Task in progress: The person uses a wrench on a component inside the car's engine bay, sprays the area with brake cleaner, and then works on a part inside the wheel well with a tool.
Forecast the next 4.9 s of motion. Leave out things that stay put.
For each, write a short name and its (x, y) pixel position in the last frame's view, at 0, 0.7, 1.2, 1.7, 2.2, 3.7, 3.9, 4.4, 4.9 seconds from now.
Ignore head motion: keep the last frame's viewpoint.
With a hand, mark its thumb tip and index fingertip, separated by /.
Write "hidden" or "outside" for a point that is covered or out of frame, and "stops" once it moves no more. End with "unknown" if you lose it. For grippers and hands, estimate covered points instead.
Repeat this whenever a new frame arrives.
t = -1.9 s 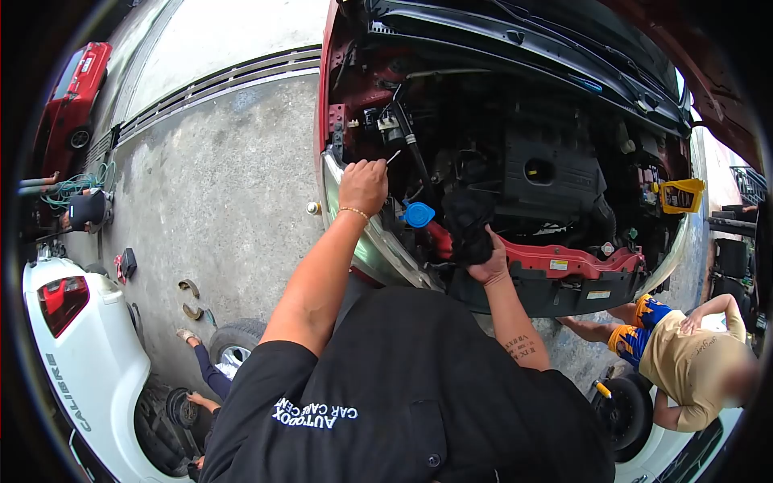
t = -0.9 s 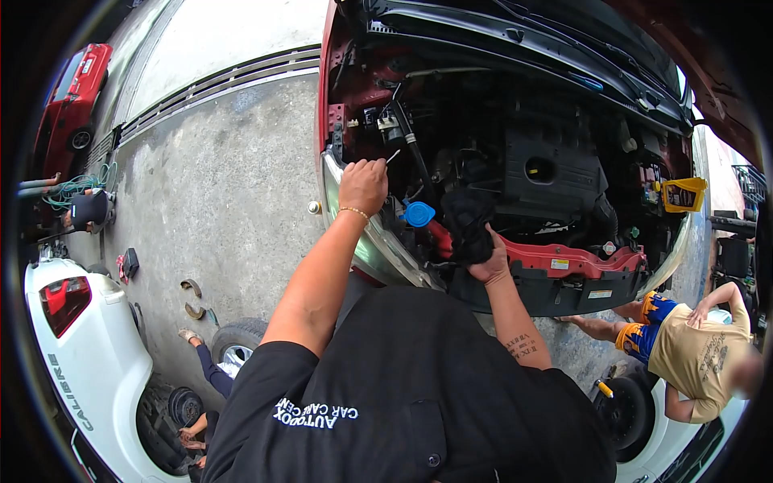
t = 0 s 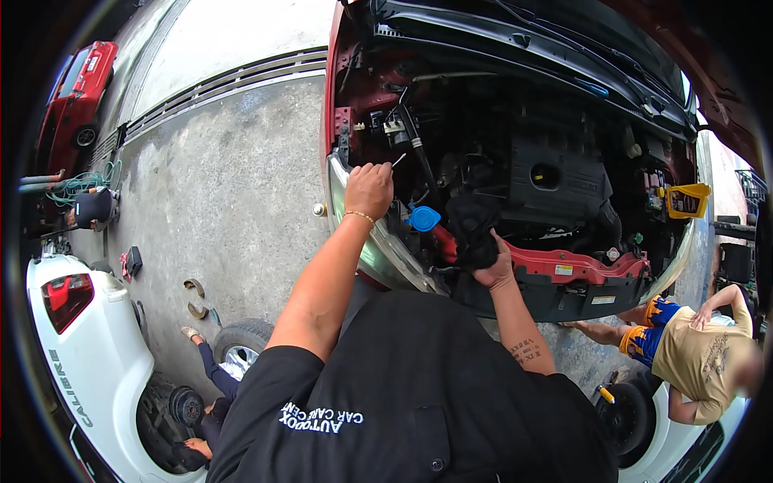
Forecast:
silver combination wrench: (397, 162) (397, 162) (397, 161) (393, 143) (390, 136) (388, 131) (387, 131) (391, 132) (398, 157)
left hand: (391, 174)/(389, 172) (392, 174)/(390, 170) (393, 173)/(390, 173) (389, 150)/(382, 153) (388, 140)/(393, 141) (387, 134)/(384, 135) (384, 131)/(381, 132) (405, 136)/(407, 138) (390, 164)/(391, 161)

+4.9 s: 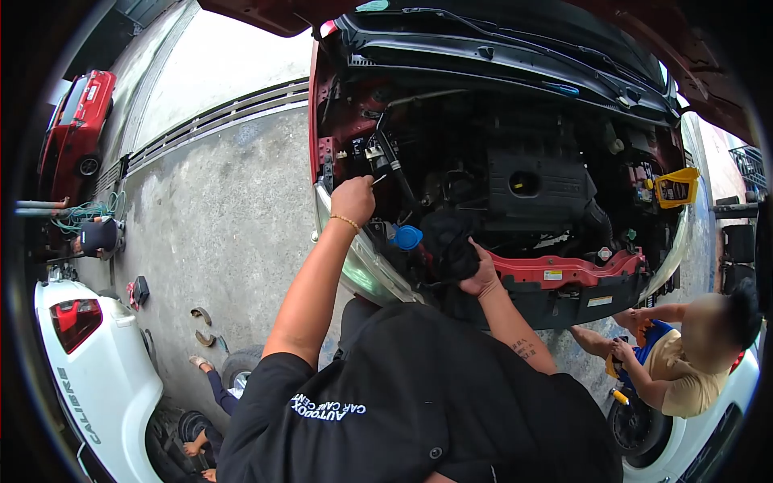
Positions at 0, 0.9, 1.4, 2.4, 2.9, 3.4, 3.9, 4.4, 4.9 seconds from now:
silver combination wrench: (377, 181) (383, 209) (385, 210) (378, 206) (371, 189) (370, 191) (387, 190) stops
left hand: (369, 188)/(371, 185) (372, 217)/(379, 207) (374, 216)/(382, 207) (364, 213)/(374, 201) (359, 202)/(366, 186) (360, 200)/(363, 192) (375, 191)/(375, 191) stops
right hand: (470, 237)/(446, 233) (479, 247)/(455, 238) (478, 247)/(456, 239) (479, 240)/(460, 230) (478, 244)/(459, 241) (478, 246)/(462, 239) (477, 251)/(464, 242) stops

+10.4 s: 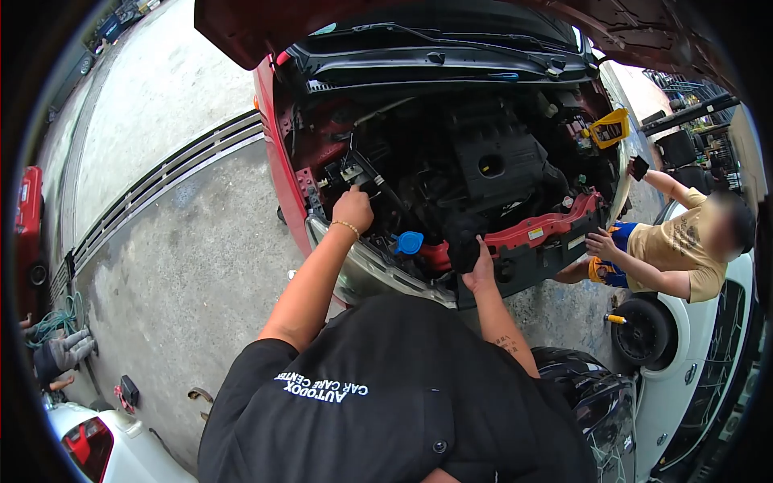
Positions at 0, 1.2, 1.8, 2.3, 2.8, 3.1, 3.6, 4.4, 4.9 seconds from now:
silver combination wrench: (372, 197) (368, 186) (352, 181) (347, 163) (351, 188) (364, 190) (367, 180) (379, 181) (381, 177)
left hand: (366, 203)/(364, 205) (368, 180)/(371, 180) (355, 183)/(358, 186) (341, 169)/(339, 171) (353, 182)/(356, 185) (363, 186)/(366, 184) (370, 182)/(372, 177) (369, 180)/(367, 176) (370, 175)/(368, 172)

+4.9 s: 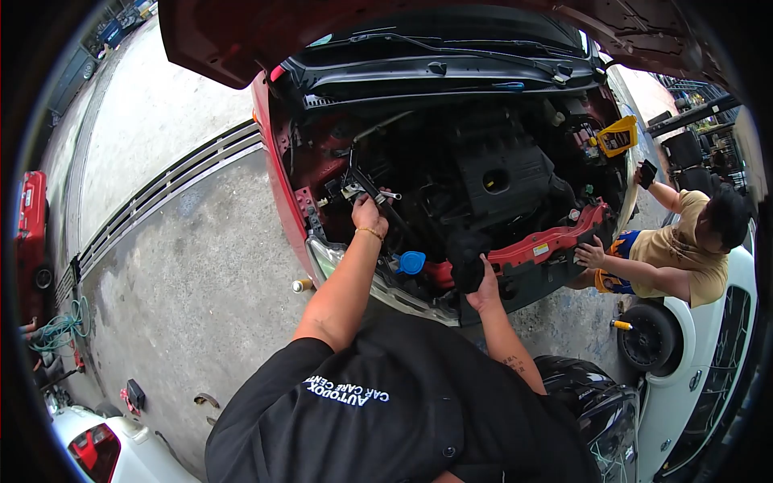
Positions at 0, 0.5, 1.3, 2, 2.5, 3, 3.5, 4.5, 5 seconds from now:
silver combination wrench: (383, 194) (356, 197) (355, 190) (367, 205) (358, 198) (350, 198) (367, 208) (353, 195) (354, 196)
left hand: (371, 193)/(369, 189) (361, 198)/(360, 197) (344, 186)/(341, 186) (365, 203)/(366, 201) (362, 200)/(362, 200) (347, 205)/(345, 205) (366, 201)/(370, 201) (359, 192)/(363, 199) (359, 194)/(365, 200)

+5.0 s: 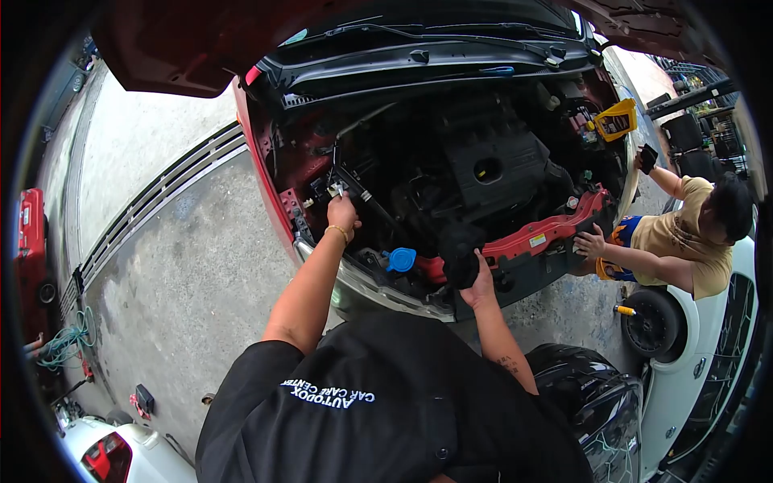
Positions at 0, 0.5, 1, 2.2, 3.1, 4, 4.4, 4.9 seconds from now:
silver combination wrench: (341, 194) (345, 204) (354, 202) (351, 199) (341, 199) (357, 208) (411, 254) (439, 345)
black cloth rag: (460, 255) (460, 256) (460, 256) (460, 254) (461, 255) (462, 277) (455, 290) (453, 328)
left hand: (345, 191)/(352, 198) (346, 201)/(354, 202) (342, 191)/(352, 190) (343, 189)/(351, 193) (342, 190)/(349, 197) (368, 204)/(368, 206) (407, 267)/(410, 270) (432, 355)/(430, 350)
right hand: (479, 249)/(462, 245) (478, 250)/(460, 245) (477, 249)/(461, 246) (478, 249)/(462, 245) (479, 250)/(461, 244) (483, 275)/(467, 268) (481, 289)/(462, 277) (453, 331)/(456, 317)

